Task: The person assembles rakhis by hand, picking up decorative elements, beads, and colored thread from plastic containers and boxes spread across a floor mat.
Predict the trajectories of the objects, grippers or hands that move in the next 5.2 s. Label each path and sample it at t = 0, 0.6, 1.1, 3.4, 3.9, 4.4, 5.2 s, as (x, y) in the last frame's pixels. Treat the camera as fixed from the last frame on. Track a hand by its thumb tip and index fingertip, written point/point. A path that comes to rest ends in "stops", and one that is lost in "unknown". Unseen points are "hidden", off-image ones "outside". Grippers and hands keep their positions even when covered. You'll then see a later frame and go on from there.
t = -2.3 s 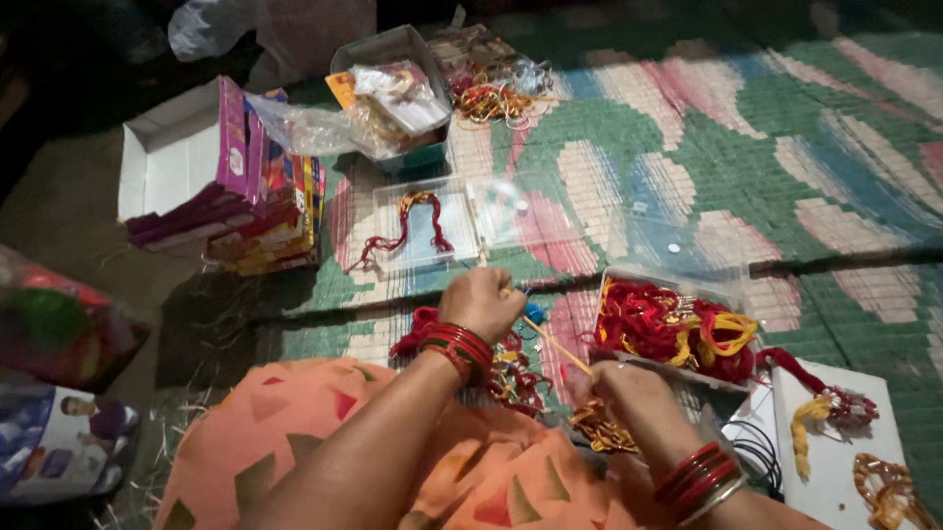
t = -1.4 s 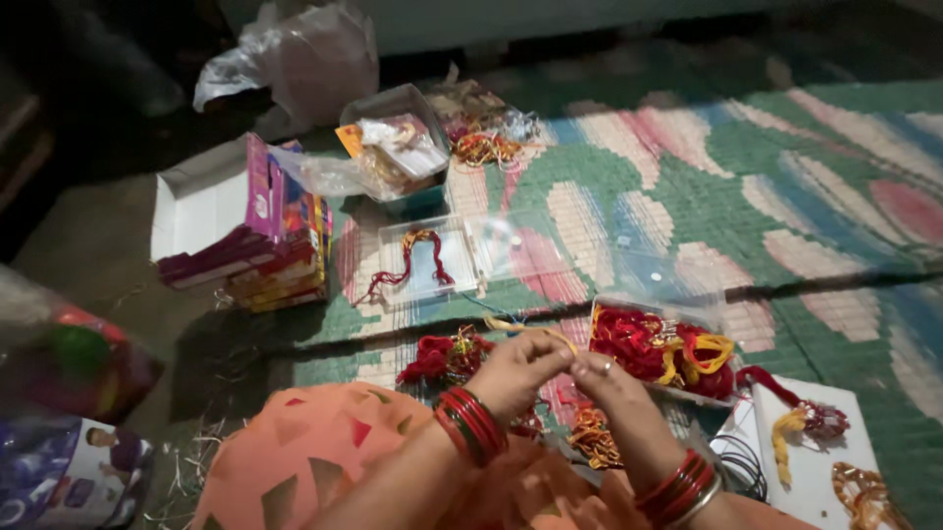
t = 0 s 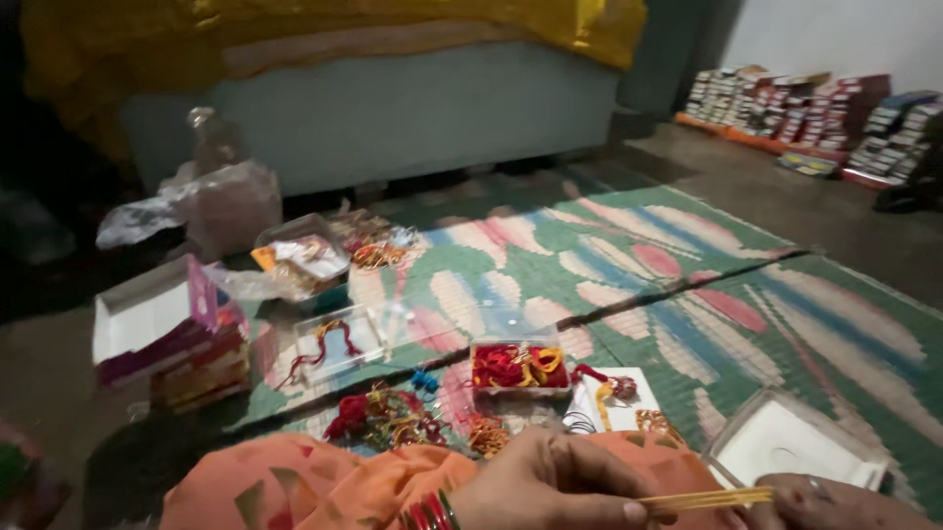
yellow rakhi thread: (704, 499) outside hidden outside hidden outside outside
left hand: (630, 512)/(650, 506) outside outside outside outside unknown
right hand: (769, 468)/(740, 476) (835, 506)/(803, 498) outside/(846, 512) unknown

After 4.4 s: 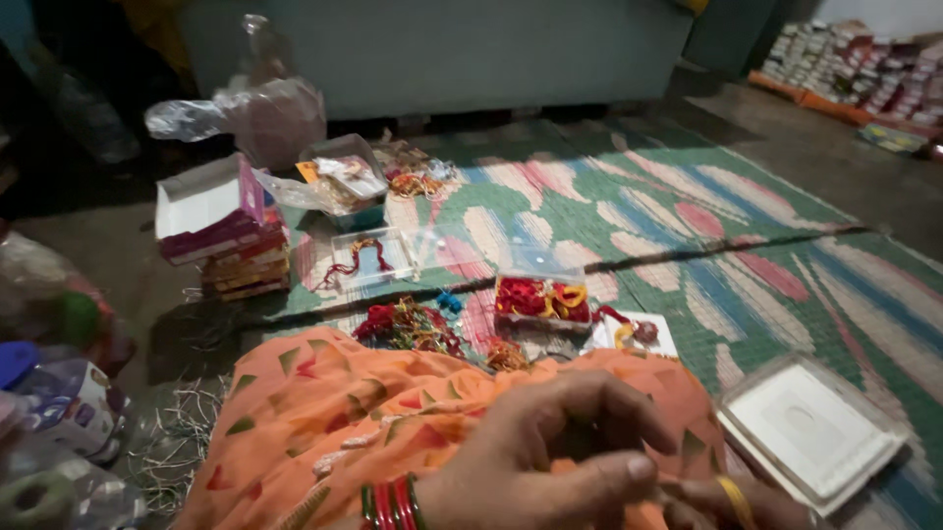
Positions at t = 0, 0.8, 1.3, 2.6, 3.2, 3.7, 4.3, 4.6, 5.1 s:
yellow rakhi thread: (731, 498) (758, 375) (742, 452) (782, 499) (751, 527) (771, 507) (753, 483) (744, 482) (774, 486)
left hand: (640, 467)/(658, 442) (759, 347)/(758, 326) (708, 430)/(729, 407) (775, 515)/(782, 485) (714, 510)/(711, 505) (716, 502)/(725, 496) (714, 470)/(715, 468) (727, 476)/(738, 439) (714, 468)/(725, 467)
right hand: (658, 506)/(644, 501) (766, 390)/(741, 396) (746, 467)/(719, 464) outside/(746, 516) outside (707, 529)/(707, 507) (723, 511)/(722, 497) (727, 512)/(718, 498) (711, 522)/(733, 489)

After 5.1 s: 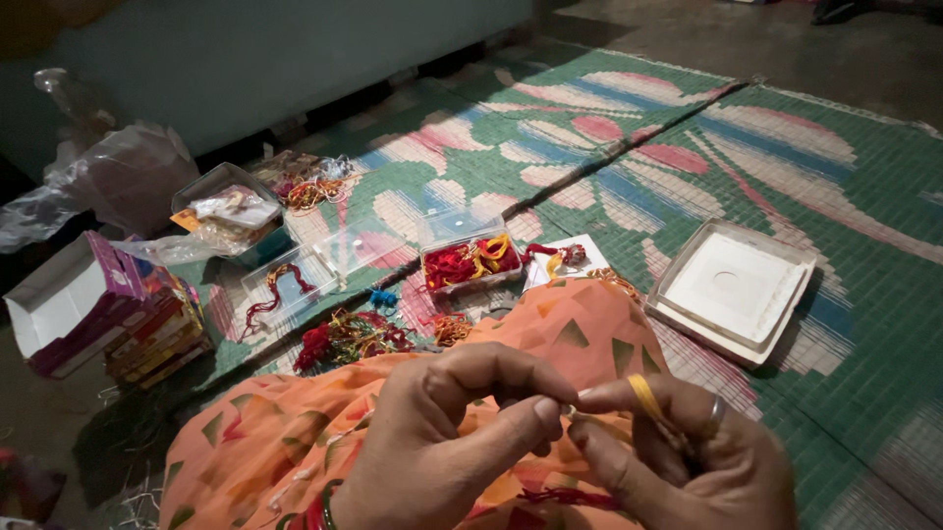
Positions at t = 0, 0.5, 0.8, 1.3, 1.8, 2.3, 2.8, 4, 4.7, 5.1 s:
yellow rakhi thread: (626, 395) (600, 405) (602, 395) (594, 395) (623, 403) (619, 404) (625, 404) (627, 408) (615, 411) (627, 405)
left hand: (546, 407)/(565, 398) (533, 378)/(540, 360) (560, 415)/(543, 401) (557, 411)/(559, 403) (554, 422)/(552, 406) (547, 417)/(549, 414) (553, 438)/(541, 424) (550, 432)/(539, 427) (530, 404)/(522, 423) (539, 426)/(525, 421)
right hand: (597, 444)/(610, 405) (613, 432)/(610, 417) (617, 416)/(620, 408) (612, 436)/(612, 411) (594, 447)/(595, 414) (592, 443)/(592, 417) (592, 439)/(599, 419) (593, 432)/(596, 418) (586, 439)/(587, 418) (602, 443)/(606, 420)

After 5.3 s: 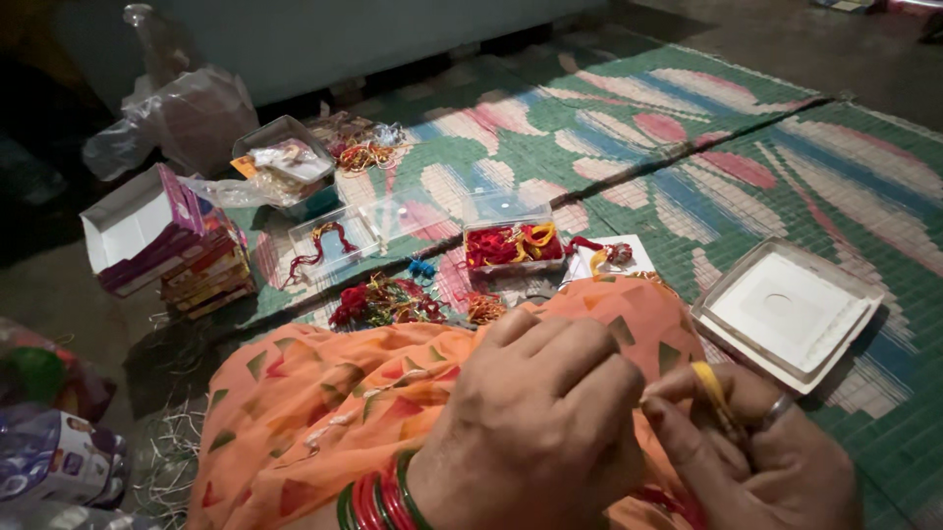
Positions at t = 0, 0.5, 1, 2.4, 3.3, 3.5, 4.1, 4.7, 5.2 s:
yellow rakhi thread: (706, 383) (696, 383) (676, 398) (668, 409) (667, 402) (677, 411) (662, 414) (660, 403) (683, 390)
left hand: (611, 400)/(608, 392) (611, 394)/(602, 384) (593, 350)/(608, 338) (580, 381)/(602, 337) (617, 415)/(615, 402) (618, 418)/(620, 413) (590, 396)/(568, 395) (575, 384)/(565, 371) (556, 353)/(558, 338)
right hand: (665, 418)/(671, 399) (670, 420)/(670, 401) (687, 418)/(688, 402) (696, 422)/(695, 410) (702, 429)/(690, 408) (706, 450)/(694, 424) (706, 467)/(688, 434) (703, 417)/(704, 408) (718, 410)/(714, 398)

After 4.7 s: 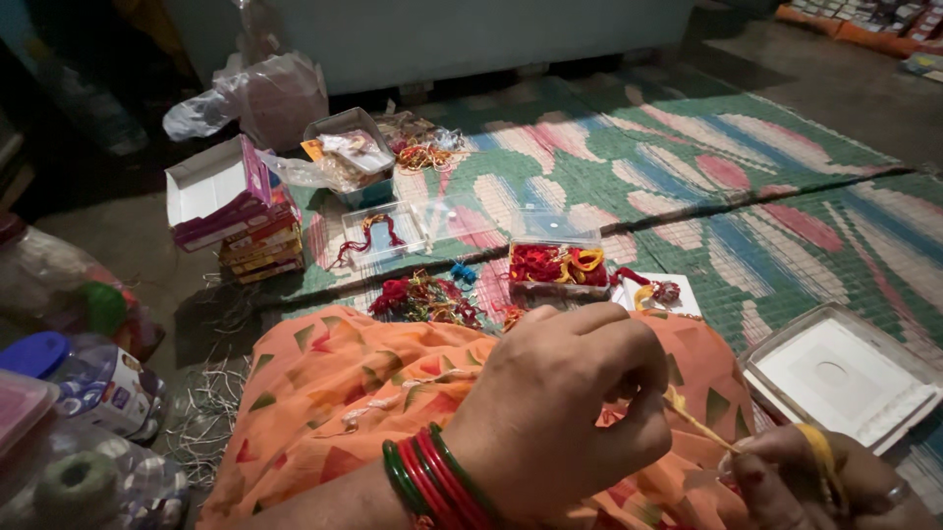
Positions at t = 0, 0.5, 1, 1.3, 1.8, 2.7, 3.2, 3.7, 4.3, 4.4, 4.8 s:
yellow rakhi thread: (719, 439) (727, 434) (732, 439) (720, 444) (709, 428) (713, 427) (752, 416) (731, 430) (717, 431) (716, 421) (705, 410)
left hand: (650, 403)/(641, 388) (632, 369)/(635, 355) (694, 428)/(714, 417) (680, 438)/(672, 423) (632, 394)/(632, 385) (682, 445)/(707, 391) (632, 403)/(652, 361) (674, 442)/(708, 410) (681, 443)/(699, 413) (682, 433)/(686, 416) (638, 393)/(640, 377)
right hand: (754, 463)/(756, 454) (764, 461)/(760, 448) (756, 458)/(757, 451) (746, 464)/(750, 451) (753, 461)/(758, 450) (766, 444)/(764, 438) (783, 427)/(800, 440) (767, 442)/(768, 430) (747, 442)/(748, 432) stops

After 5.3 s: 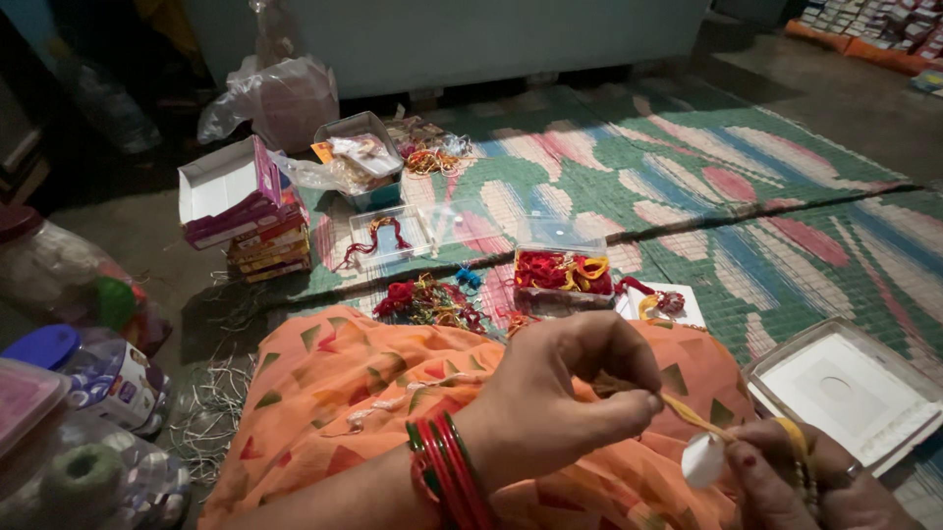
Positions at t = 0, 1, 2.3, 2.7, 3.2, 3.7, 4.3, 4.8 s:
yellow rakhi thread: (704, 424) (679, 392) (705, 432) (696, 430) (683, 428) (667, 433) stops
left hand: (655, 402)/(654, 383) (614, 338)/(624, 314) (648, 422)/(667, 395) (656, 414)/(667, 401) (652, 401)/(662, 393) (649, 385)/(657, 381) (662, 398)/(674, 391) (659, 395)/(676, 386)
right hand: (752, 459)/(743, 443) (767, 436)/(739, 439) (741, 462)/(755, 438) (733, 459)/(744, 435) (723, 470)/(726, 441) (676, 486)/(684, 462) (694, 469)/(696, 464) (700, 463)/(703, 436)

